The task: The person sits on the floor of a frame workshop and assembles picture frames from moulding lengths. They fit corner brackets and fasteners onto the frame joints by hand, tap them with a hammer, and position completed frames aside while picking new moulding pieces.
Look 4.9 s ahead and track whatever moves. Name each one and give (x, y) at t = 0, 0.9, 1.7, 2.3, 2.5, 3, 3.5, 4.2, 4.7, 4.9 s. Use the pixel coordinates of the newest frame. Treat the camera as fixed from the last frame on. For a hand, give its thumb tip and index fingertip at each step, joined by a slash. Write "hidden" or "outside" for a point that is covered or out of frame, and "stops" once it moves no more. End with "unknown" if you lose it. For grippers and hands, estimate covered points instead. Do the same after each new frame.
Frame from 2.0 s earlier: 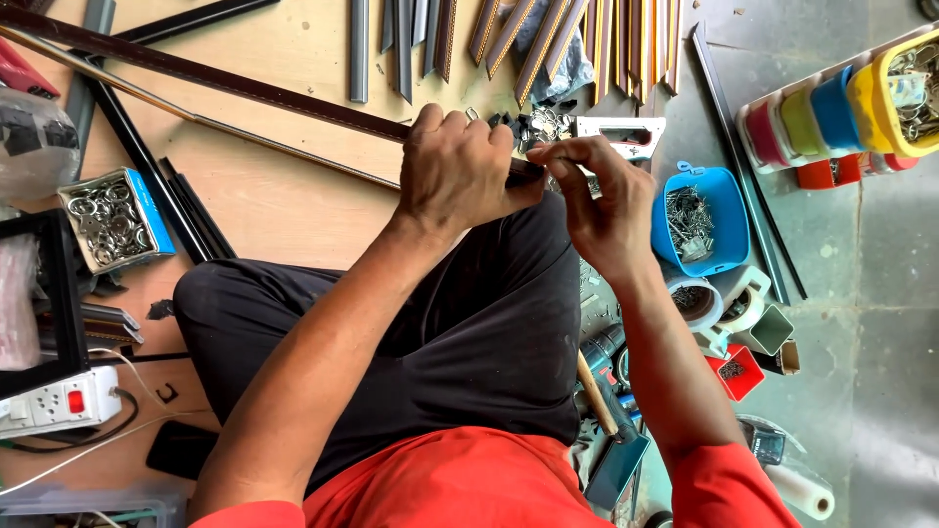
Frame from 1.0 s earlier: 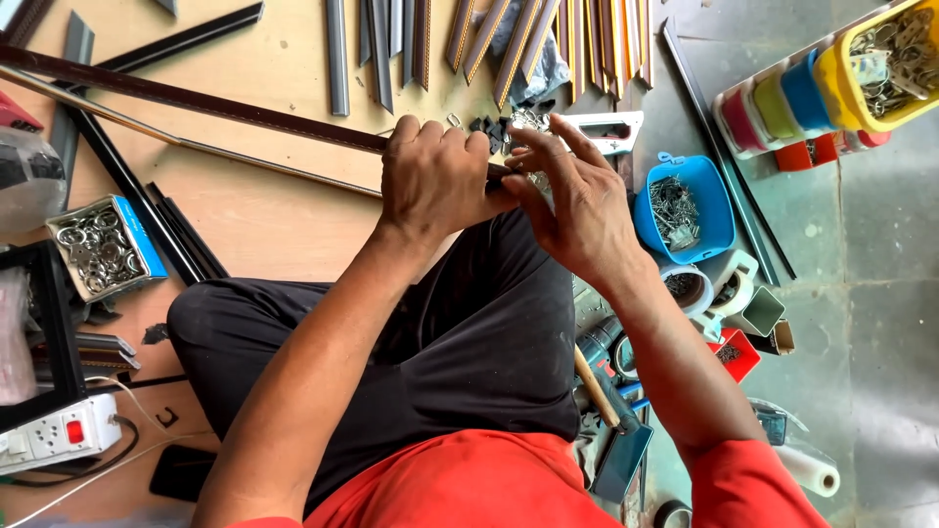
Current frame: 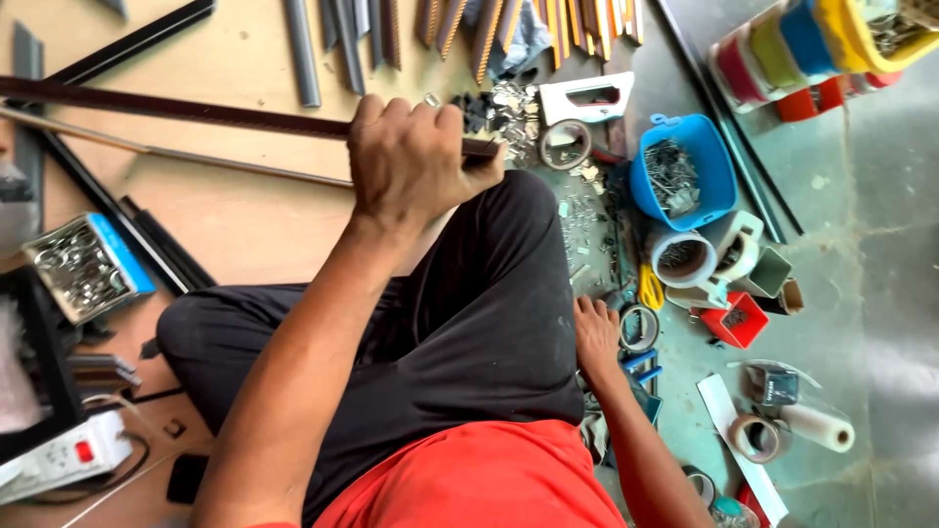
dark brown picture frame: (242, 119) (238, 126) (248, 129) (244, 129) (233, 126) (249, 116) (330, 109) (304, 89) (304, 81) (263, 80)
wooden-handled hammer: (598, 314) (635, 143) (590, 144) (650, 138) (559, 156) (642, 155) (588, 261) (589, 253) stops
left hand: (512, 148)/(438, 154) (517, 146)/(444, 156) (517, 165)/(441, 158) (512, 164)/(438, 159) (516, 166)/(439, 161) (500, 155)/(454, 141) (501, 146)/(495, 129) (453, 144)/(465, 126) (451, 149)/(469, 128) (449, 141)/(458, 121)
right hand: (572, 316)/(570, 295) (656, 213)/(658, 159) (630, 209)/(616, 170) (643, 213)/(622, 181) (612, 205)/(597, 157) (648, 222)/(656, 184) (634, 224)/(634, 214) (657, 166)/(662, 165) (666, 157)/(675, 158) (685, 156)/(690, 164)

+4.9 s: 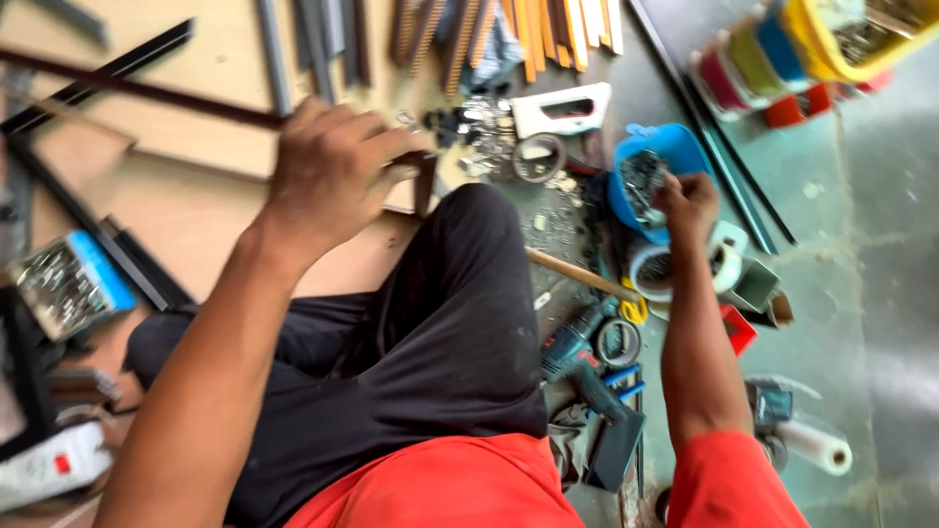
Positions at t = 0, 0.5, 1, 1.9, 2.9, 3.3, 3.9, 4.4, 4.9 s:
dark brown picture frame: (213, 107) (228, 100) (225, 101) (221, 111) (202, 96) (194, 104) (216, 116) (213, 101) (194, 121)
wooden-handled hammer: (572, 271) (572, 271) (572, 271) hidden (609, 301) (655, 180) (519, 168) (772, 158) (610, 156)
small metal nail: hidden (518, 163) (411, 144) (412, 156) hidden hidden hidden hidden hidden
left hand: (409, 165)/(416, 145) (406, 155)/(404, 151) (420, 163)/(405, 145) (433, 191)/(399, 147) (470, 188)/(392, 170) (475, 166)/(407, 163) (471, 166)/(405, 175) (475, 170)/(403, 171) (476, 170)/(405, 166)
right hand: (668, 174)/(673, 183) (547, 159)/(545, 147) (430, 142)/(429, 143) (425, 151)/(425, 155) (544, 269)/(543, 250) (626, 237)/(637, 190) (588, 201)/(582, 146) (570, 222)/(575, 187) (595, 229)/(577, 207)

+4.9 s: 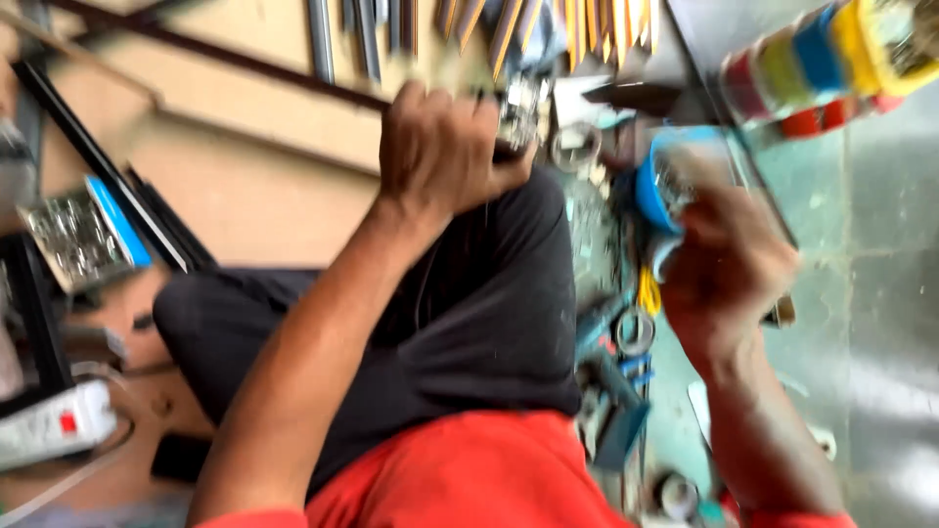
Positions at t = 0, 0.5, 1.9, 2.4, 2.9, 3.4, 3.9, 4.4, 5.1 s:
dark brown picture frame: (271, 72) (260, 77) (239, 7) (240, 24) (225, 87) (229, 85) (222, 72) (219, 69) (215, 66)
wooden-handled hammer: (687, 135) (586, 148) (620, 285) stops
left hand: (547, 142)/(471, 135) (542, 140)/(470, 143) (32, 176)/(86, 175) (230, 133)/(184, 109) (464, 141)/(487, 120) (488, 156)/(489, 130) (496, 144)/(491, 126) (494, 151)/(487, 115) (517, 159)/(453, 134)
right hand: (673, 205)/(658, 182) (631, 201)/(623, 151) (628, 75)/(666, 3) (490, 108)/(511, 85) (490, 158)/(497, 138) (508, 131)/(491, 124) (512, 127)/(497, 119) (503, 123)/(502, 107) (507, 115)/(502, 106)

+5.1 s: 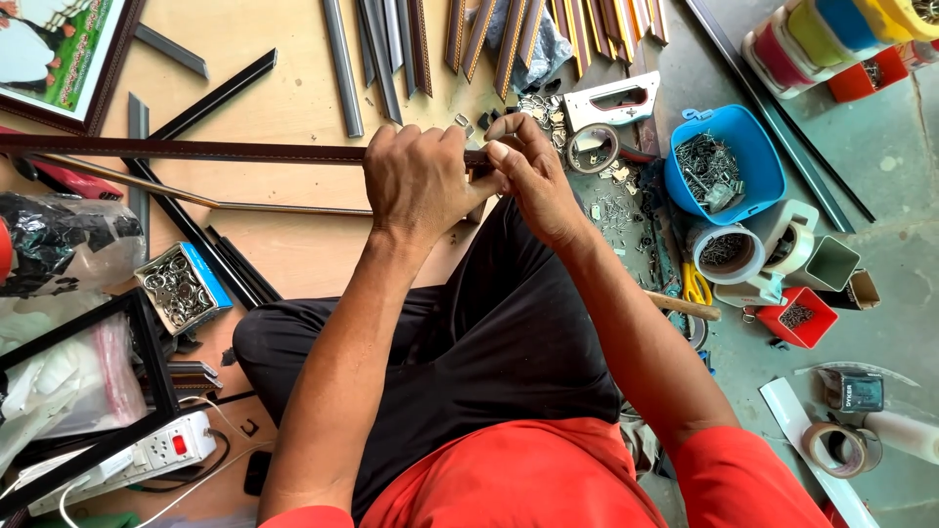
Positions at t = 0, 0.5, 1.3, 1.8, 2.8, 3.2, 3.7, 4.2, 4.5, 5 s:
dark brown picture frame: (242, 151) (248, 153) (344, 174) (337, 169) (317, 169) (325, 171) (324, 169) (279, 172) (285, 171) (291, 170)
small metal nail: hidden hidden hidden hidden hidden hidden hidden hidden (538, 160) (461, 168)
left hand: (516, 182)/(452, 170) (508, 161)/(455, 166) (488, 173)/(424, 195) (481, 174)/(415, 194) (493, 166)/(429, 181) (490, 161)/(424, 186) (489, 164)/(421, 188) (488, 164)/(435, 175) (501, 170)/(441, 178) (497, 170)/(444, 182)
right hand: (497, 145)/(493, 136) (483, 179)/(494, 157) (703, 173)/(702, 169) (707, 179)/(708, 176) (652, 158)/(652, 154) (591, 202)/(592, 189) (593, 200)/(594, 198) (595, 194)/(593, 179) (556, 165)/(554, 154) (479, 164)/(476, 162)

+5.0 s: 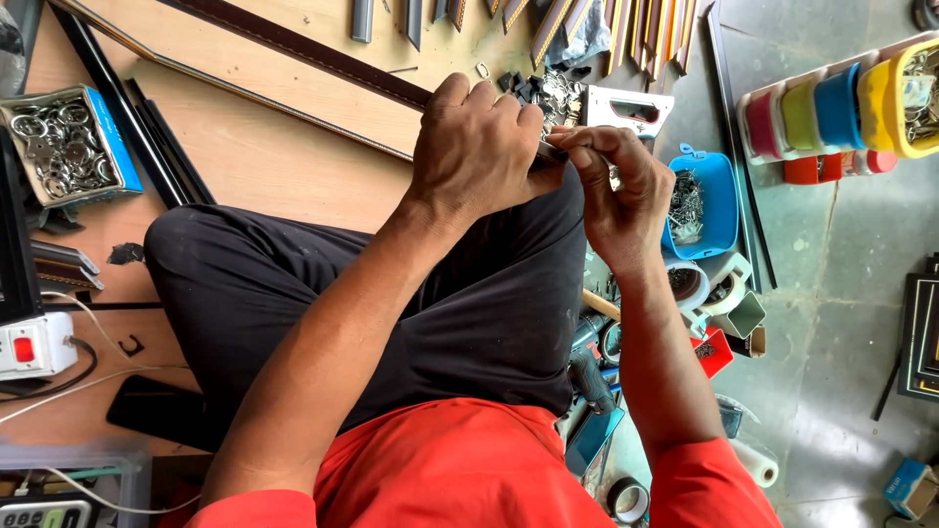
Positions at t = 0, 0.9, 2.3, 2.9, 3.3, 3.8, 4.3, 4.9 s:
dark brown picture frame: (330, 60) (346, 62) (321, 60) (313, 76) (312, 67) (301, 72) (289, 62) (417, 75)
wooden-handled hammer: (600, 305) (600, 305) (807, 224) (935, 304) (659, 188) (644, 196) (756, 194) (593, 281)
left hand: (563, 152)/(505, 144) (561, 145)/(502, 139) (583, 141)/(516, 136) (584, 159)/(511, 143) (587, 174)/(510, 150) (582, 168)/(515, 143) (580, 159)/(504, 146) (540, 139)/(539, 124)
right hand: (573, 142)/(565, 139) (553, 151)/(567, 123) (739, 277)/(746, 243) (703, 273)/(688, 242) (702, 271)/(690, 254) (708, 259)/(724, 222) (724, 248)/(738, 210) (597, 282)/(600, 280)

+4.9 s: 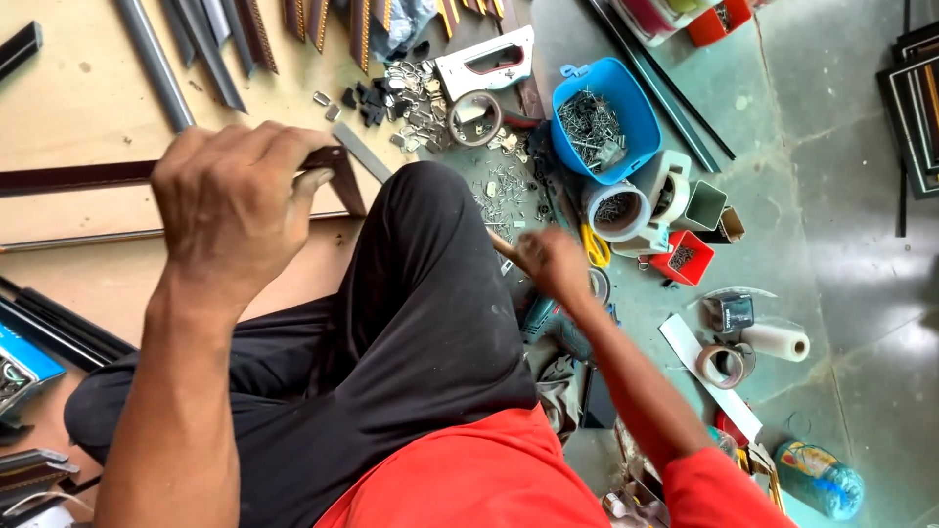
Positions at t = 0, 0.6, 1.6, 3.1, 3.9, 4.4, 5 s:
dark brown picture frame: (139, 173) (114, 177) (29, 193) (35, 188) (39, 187) (31, 206) (24, 185)
wooden-handled hammer: (506, 249) (527, 279) (527, 279) (527, 279) (515, 236) (476, 159) (626, 166)
small metal nail: hidden hidden (545, 99) (329, 167) hidden hidden hidden
left hand: (325, 163)/(313, 151) (324, 169)/(309, 158) (310, 143)/(314, 156) (385, 204)/(314, 173) (405, 175)/(314, 185) (389, 162)/(325, 185) (399, 163)/(329, 179)
right hand: (524, 243)/(527, 239) (559, 128)/(562, 122) (565, 104)/(551, 97) (340, 160)/(342, 160) (526, 243)/(528, 225) (590, 216)/(572, 174) (493, 249)/(468, 204)

